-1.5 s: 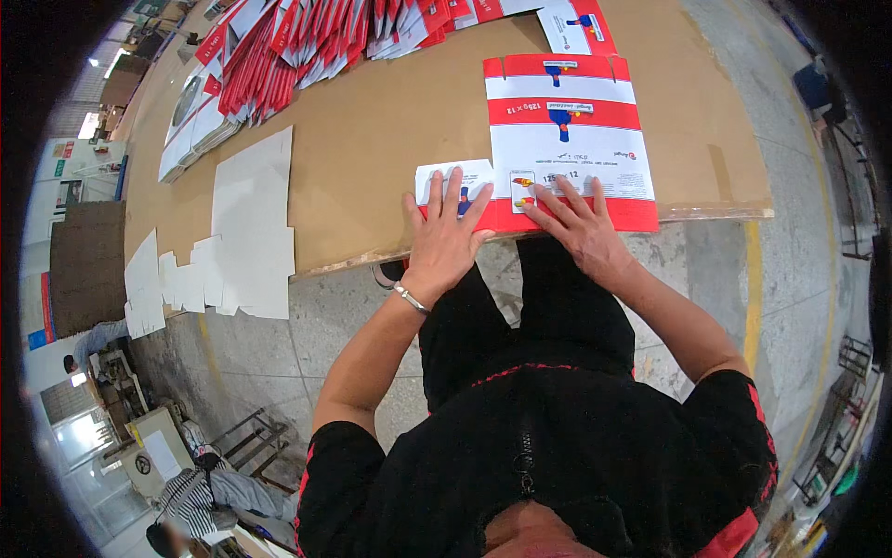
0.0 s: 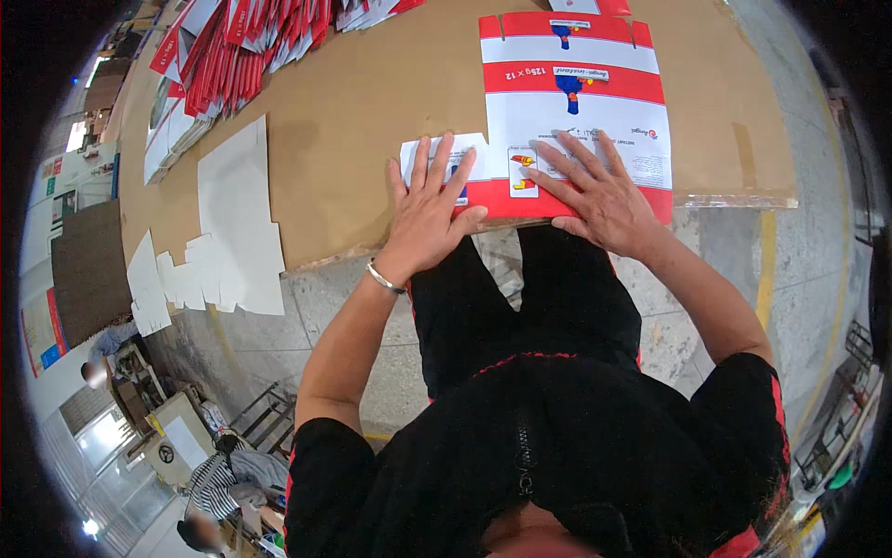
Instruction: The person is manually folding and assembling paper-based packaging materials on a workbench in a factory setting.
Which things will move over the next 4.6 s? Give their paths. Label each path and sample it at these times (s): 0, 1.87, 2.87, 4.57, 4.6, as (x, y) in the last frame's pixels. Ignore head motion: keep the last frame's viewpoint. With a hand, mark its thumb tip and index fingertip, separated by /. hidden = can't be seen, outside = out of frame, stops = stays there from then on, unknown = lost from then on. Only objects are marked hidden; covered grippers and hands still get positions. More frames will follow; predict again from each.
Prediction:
red and white carton blank: (571, 126) outside outside hidden hidden
red and white carton blank: (231, 227) (284, 189) (573, 164) (572, 96) (565, 100)
left hand: (484, 212)/(473, 154) (351, 286)/(348, 269) (533, 227)/(535, 205) (599, 243)/(618, 183) (598, 245)/(618, 185)
right hand: (551, 223)/(531, 171) (492, 203)/(466, 162) (695, 236)/(731, 203) (649, 172)/(643, 132) (650, 172)/(640, 134)

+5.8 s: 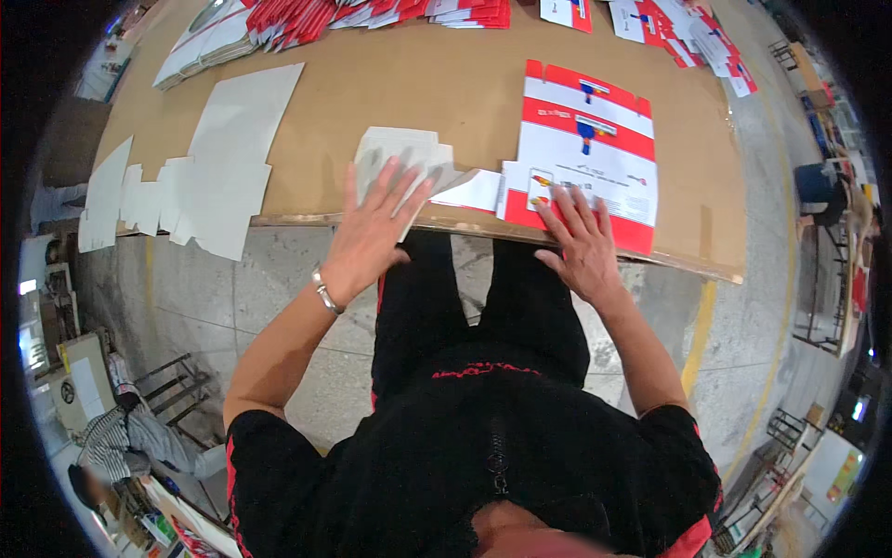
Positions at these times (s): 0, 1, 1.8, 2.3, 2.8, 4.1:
red and white carton blank: (571, 160) (588, 166) (606, 168) (601, 165) (602, 166) (618, 19)
left hand: (417, 236)/(427, 179) (422, 123)/(416, 112) (485, 194)/(510, 160) (486, 194)/(505, 160) (498, 193)/(504, 144) (251, 247)/(238, 218)
right hand: (540, 254)/(541, 203) (546, 247)/(538, 207) (569, 230)/(541, 192) (557, 236)/(536, 201) (562, 240)/(539, 204) (655, 59)/(678, 57)

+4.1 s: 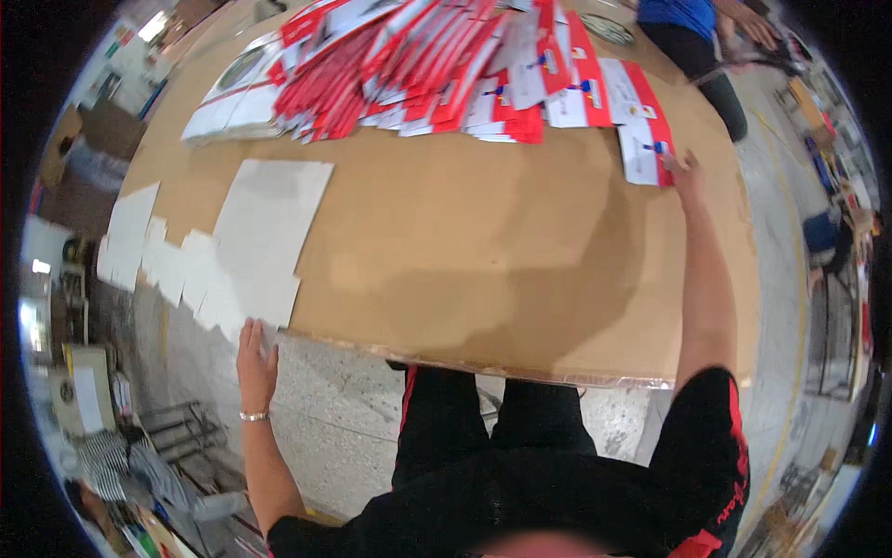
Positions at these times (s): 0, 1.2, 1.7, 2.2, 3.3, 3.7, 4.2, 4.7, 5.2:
red and white carton blank: (637, 119) (568, 112) stops
red and white carton blank: (254, 248) (563, 338) (568, 323) (630, 362) (569, 290) (583, 301) (587, 299) stops
left hand: (272, 349)/(258, 318) (485, 339)/(482, 319) (547, 346)/(551, 326) (574, 410)/(598, 351) (487, 352)/(480, 308) (399, 365)/(412, 319) (449, 307)/(429, 267) (497, 347)/(517, 311) (498, 348)/(507, 309)
right hand: (669, 156)/(690, 149) (645, 399)/(652, 382) (646, 372)/(689, 361) (632, 381)/(632, 374) (579, 359)/(580, 324) (550, 384)/(557, 342) (564, 371)/(556, 341) (564, 355)/(554, 328) (553, 363)/(551, 334)

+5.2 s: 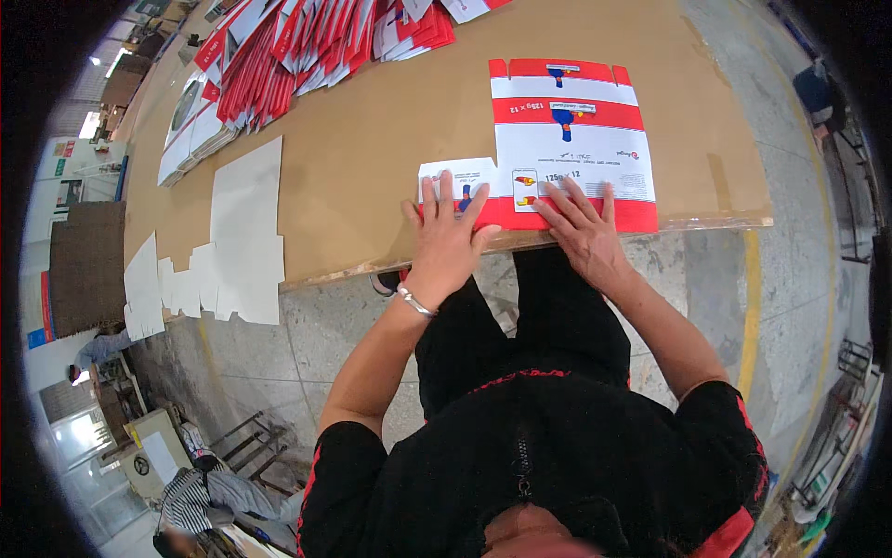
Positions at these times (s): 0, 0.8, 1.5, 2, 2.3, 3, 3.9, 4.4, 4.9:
red and white carton blank: (564, 151) (635, 110) (565, 3) stops
red and white carton blank: (240, 237) (240, 237) (241, 222) (446, 205) (546, 203) (551, 166) (532, 156) (569, 152) (553, 158)
left hand: (489, 231)/(484, 187) (468, 242)/(448, 186) (265, 294)/(266, 283) (416, 303)/(407, 244) (463, 248)/(464, 226) (524, 212)/(521, 190) (532, 306)/(525, 230) (444, 225)/(439, 217) (445, 282)/(440, 220)
right hand: (553, 231)/(538, 201) (697, 207)/(695, 202) (523, 89)/(525, 47) (591, 225)/(580, 228) (684, 248)/(682, 237) (643, 225)/(659, 229) (633, 192)/(624, 161) (649, 200)/(644, 167) (558, 248)/(548, 206)

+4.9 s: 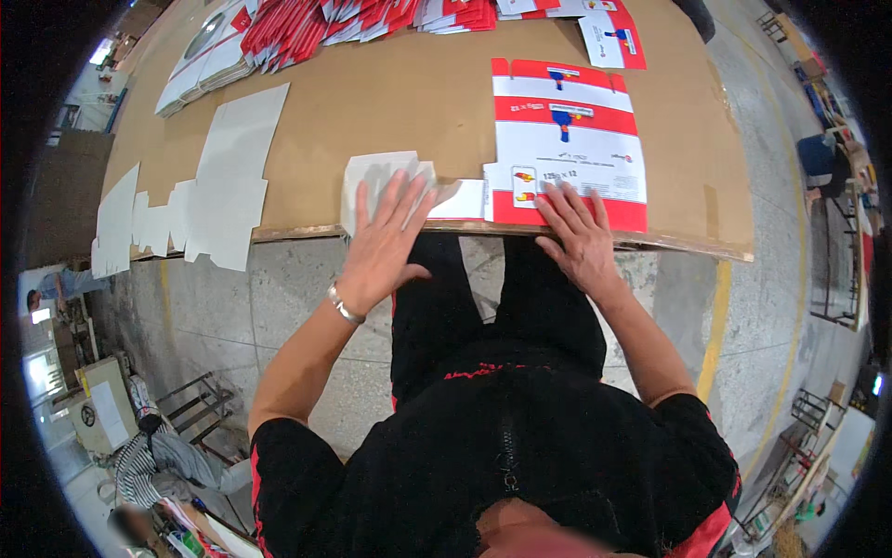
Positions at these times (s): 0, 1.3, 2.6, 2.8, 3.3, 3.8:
red and white carton blank: (555, 153) (567, 150) (627, 170) (680, 164) (611, 15) (601, 20)
left hand: (424, 256)/(433, 192) (473, 208)/(485, 168) (584, 281)/(574, 206) (428, 207)/(408, 152) (262, 269)/(241, 244) (235, 236)/(233, 228)
right hand: (540, 242)/(538, 199) (547, 223)/(533, 192) (597, 286)/(592, 277) (730, 259)/(726, 261) (646, 58)/(644, 53) (558, 132)/(558, 102)

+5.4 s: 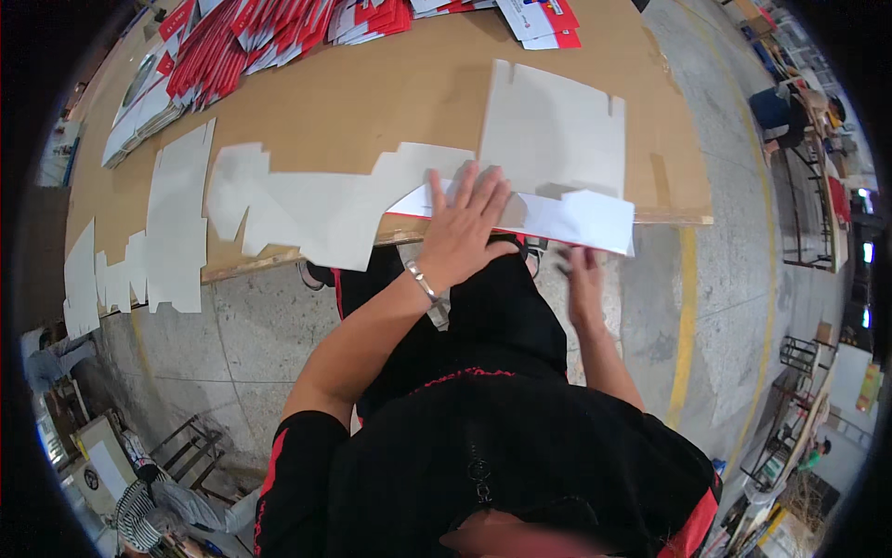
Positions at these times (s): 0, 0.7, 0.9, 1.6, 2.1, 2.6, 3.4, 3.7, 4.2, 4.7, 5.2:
red and white carton blank: (516, 181) (557, 186) (586, 185) (503, 144) (480, 146) (491, 155) (505, 148) (505, 148) (506, 150) (510, 150) (522, 164)
left hand: (505, 232)/(504, 185) (528, 242)/(549, 204) (515, 252)/(527, 198) (371, 245)/(384, 231) (416, 258)/(389, 191) (302, 214)/(267, 207) (422, 225)/(426, 179) (420, 225)/(421, 180) (424, 223)/(408, 176) (435, 187)/(392, 139) (508, 258)/(495, 206)
right hand: (576, 246)/(575, 232) (580, 223)/(562, 224) (597, 223)/(599, 207) (594, 192)/(587, 157) (477, 239)/(470, 184) (479, 246)/(478, 192) (488, 224)/(472, 193) (485, 231)/(471, 196) (478, 233)/(469, 198) (481, 233)/(473, 199) (536, 267)/(529, 253)

